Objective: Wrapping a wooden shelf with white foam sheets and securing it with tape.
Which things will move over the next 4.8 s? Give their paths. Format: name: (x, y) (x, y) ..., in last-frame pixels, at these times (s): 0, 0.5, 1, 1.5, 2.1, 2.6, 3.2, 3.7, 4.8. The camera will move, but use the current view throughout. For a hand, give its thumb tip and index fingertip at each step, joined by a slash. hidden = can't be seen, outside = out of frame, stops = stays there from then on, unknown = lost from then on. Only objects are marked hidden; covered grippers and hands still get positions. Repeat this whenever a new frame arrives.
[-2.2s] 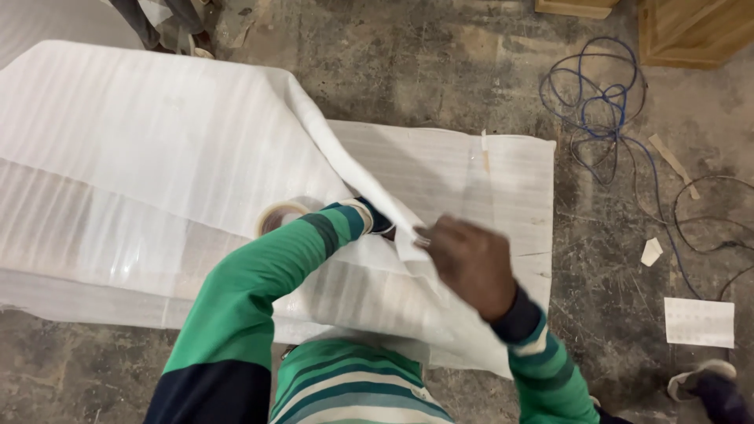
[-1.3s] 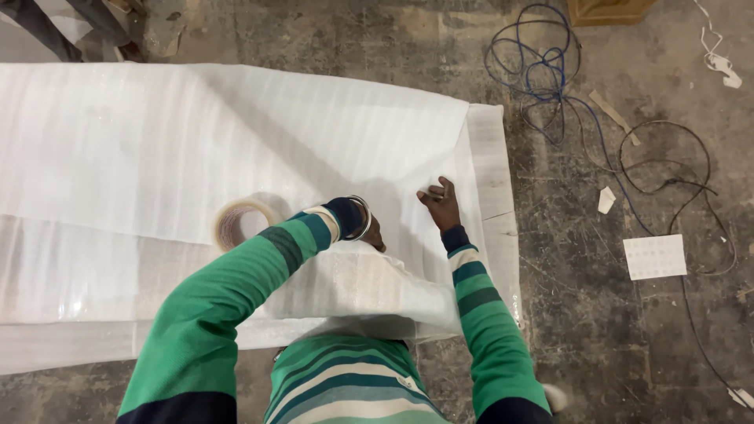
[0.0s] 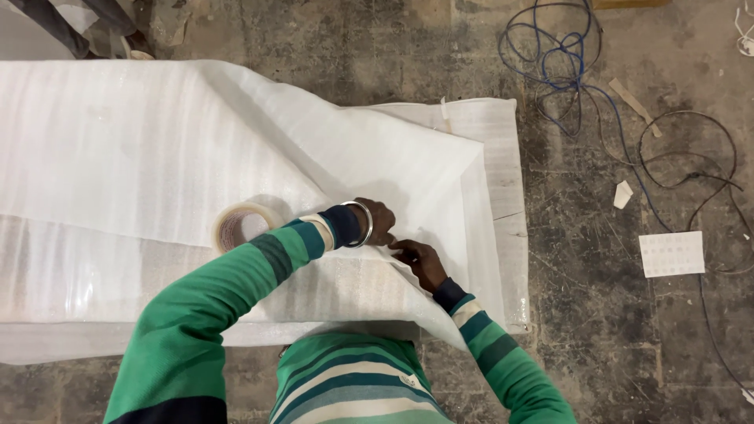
roll of clear packing tape: (246, 228) (246, 228) (246, 228) (246, 228) (246, 228) (246, 228) (246, 228) (246, 228) (466, 186)
white foam wrapping sheet: (218, 188) (221, 185) (218, 181) (146, 192) (148, 197) (161, 204) (221, 176) (210, 155) (223, 139)
left hand: (392, 245)/(372, 236) (380, 248)/(363, 239) (379, 247)/(368, 238) (386, 237)/(381, 226) (369, 363)/(365, 318) (352, 319)/(369, 283) (384, 292)/(410, 261) (405, 262)/(424, 247) (479, 151)/(482, 115)
right hand: (398, 255)/(392, 247) (447, 164)/(459, 150) (452, 132)/(461, 129) (409, 258)/(413, 247) (391, 302)/(388, 292) (369, 330)/(359, 314) (415, 284)/(410, 281) (384, 239)/(383, 219) (445, 196)/(465, 181)

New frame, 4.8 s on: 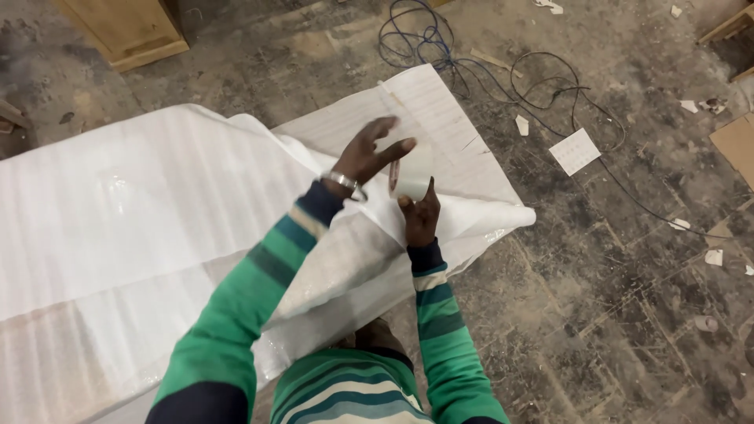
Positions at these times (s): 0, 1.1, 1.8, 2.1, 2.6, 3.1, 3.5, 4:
roll of clear packing tape: (411, 172) (414, 198) (397, 285) (401, 276) (386, 258) (377, 247) (390, 248) (424, 278)
white foam wrapping sheet: (194, 236) (170, 251) (191, 224) (200, 208) (208, 193) (207, 183) (215, 182) (215, 227)
left hand: (408, 146)/(396, 119) (403, 171)/(378, 177) (373, 248)/(367, 221) (377, 238)/(368, 194) (405, 227)/(404, 216) (390, 214)/(387, 207) (393, 194)/(392, 197) (410, 234)/(409, 239)
right hand: (401, 194)/(410, 175) (422, 198)/(425, 179) (396, 275)/(393, 273) (403, 271)/(401, 267) (394, 244)/(398, 226) (379, 223)/(378, 221) (395, 231)/(394, 227) (425, 262)/(416, 262)

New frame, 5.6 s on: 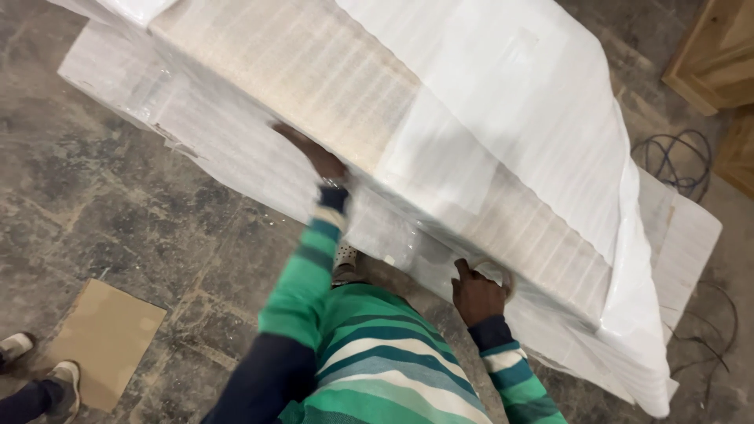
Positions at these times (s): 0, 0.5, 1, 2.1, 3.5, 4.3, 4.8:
roll of clear packing tape: (492, 279) (492, 263) (571, 323) (690, 359) (690, 359) (690, 359) (651, 370)
white foam wrapping sheet: (448, 135) (448, 135) (448, 135) (481, 102) (466, 78) (456, 85) (460, 87)
left hand: (336, 145)/(293, 119) (287, 121)/(264, 110) (334, 146)/(327, 118) (621, 280)/(582, 253) (598, 260)/(585, 248) (580, 257)/(562, 241) (591, 257)/(583, 260)
right hand: (454, 281)/(460, 264) (456, 272)/(458, 251) (495, 328)/(475, 306) (521, 337)/(526, 323) (546, 250)/(542, 233) (533, 319)/(542, 313) (522, 320)/(529, 316)

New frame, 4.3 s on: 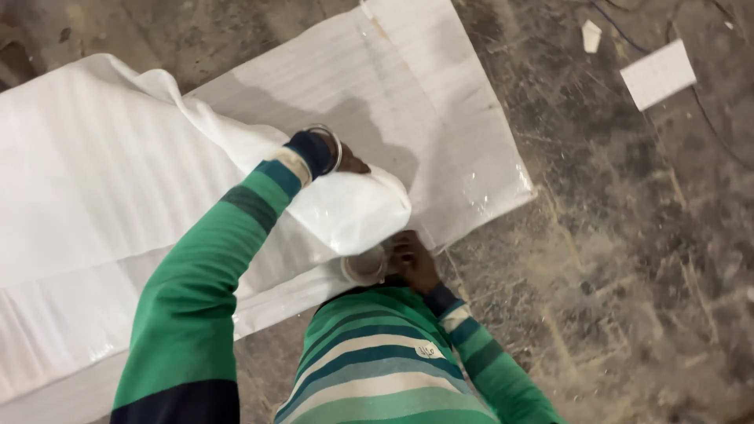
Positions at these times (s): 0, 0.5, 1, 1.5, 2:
roll of clear packing tape: (366, 263) (397, 265) (447, 195) (344, 114) (328, 115)
white foam wrapping sheet: (141, 206) (148, 203) (144, 201) (120, 206) (134, 239)
left hand: (359, 172)/(351, 168) (362, 165)/(377, 162) (356, 176)/(363, 174) (366, 187)/(352, 186) (361, 153)/(355, 151)
right hand: (394, 250)/(399, 235) (407, 247)/(413, 234) (460, 198)/(468, 180) (369, 126)/(366, 106) (371, 120)/(368, 116)

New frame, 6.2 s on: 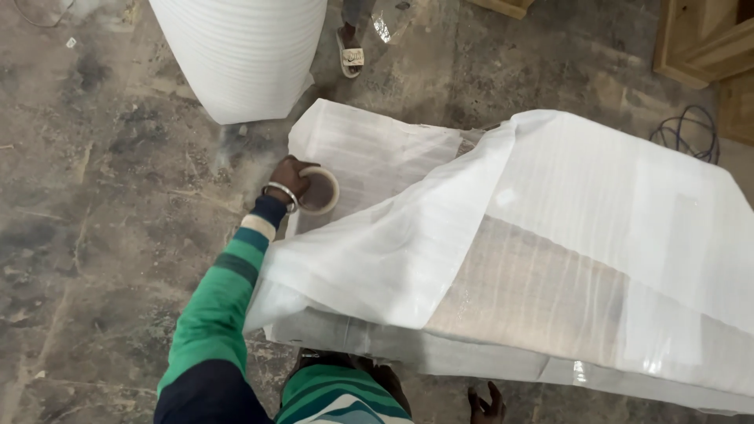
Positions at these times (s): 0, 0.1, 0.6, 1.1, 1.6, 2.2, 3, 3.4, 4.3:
roll of clear packing tape: (315, 191) (315, 174) (321, 145) (323, 189) (323, 189) (323, 189) (371, 224) (323, 312) (417, 375)
white foam wrapping sheet: (542, 241) (542, 241) (542, 241) (567, 240) (559, 261) (528, 287) (557, 285) (547, 289) (605, 283)
left hand: (306, 175)/(317, 164) (305, 166)/(313, 155) (314, 139)/(289, 111) (288, 275)/(286, 269) (357, 303)/(339, 269) (390, 288)/(399, 277) (399, 284)/(404, 277) (379, 293)/(401, 272) (371, 270)/(397, 256)
right hand: (473, 385)/(492, 385) (477, 380)/(495, 379) (488, 361)/(505, 361) (431, 238)/(420, 208) (370, 249)/(376, 241) (366, 330)/(357, 313) (356, 250)/(339, 226) (301, 322)/(297, 300) (366, 396)/(374, 378)

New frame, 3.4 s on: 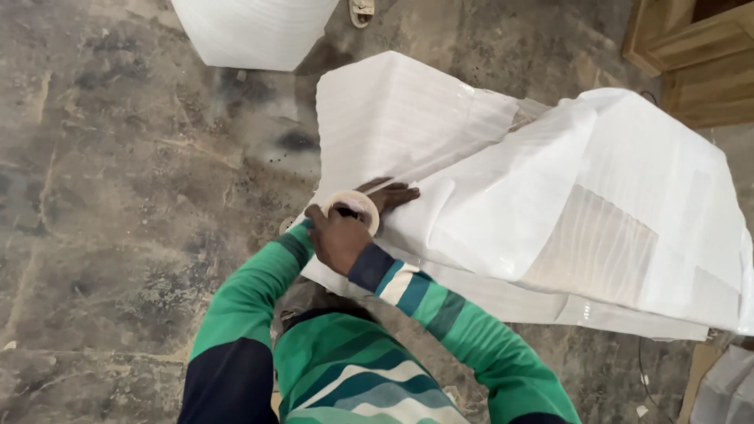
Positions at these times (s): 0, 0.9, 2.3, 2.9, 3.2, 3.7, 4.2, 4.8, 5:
roll of clear packing tape: (351, 216) (437, 288) (472, 284) (559, 283) (557, 250) (535, 227) (533, 225) (525, 208) (537, 210)
white foam wrapping sheet: (577, 212) (608, 221) (434, 150) stops
left hand: (390, 214)/(419, 193) (377, 195)/(405, 182) (392, 282)/(388, 275) (389, 277)/(382, 276) (399, 287)/(390, 286) (459, 265)/(449, 258) (512, 243)/(518, 233) (504, 218)/(506, 211) (505, 209)/(504, 204)
right hand: (312, 232)/(310, 209) (371, 312)/(379, 296) (455, 306)/(442, 311) (529, 296)/(516, 292) (529, 267)/(525, 259) (511, 246)/(510, 237) (523, 248)/(513, 229) (513, 218)/(509, 209) (520, 221)/(516, 215)

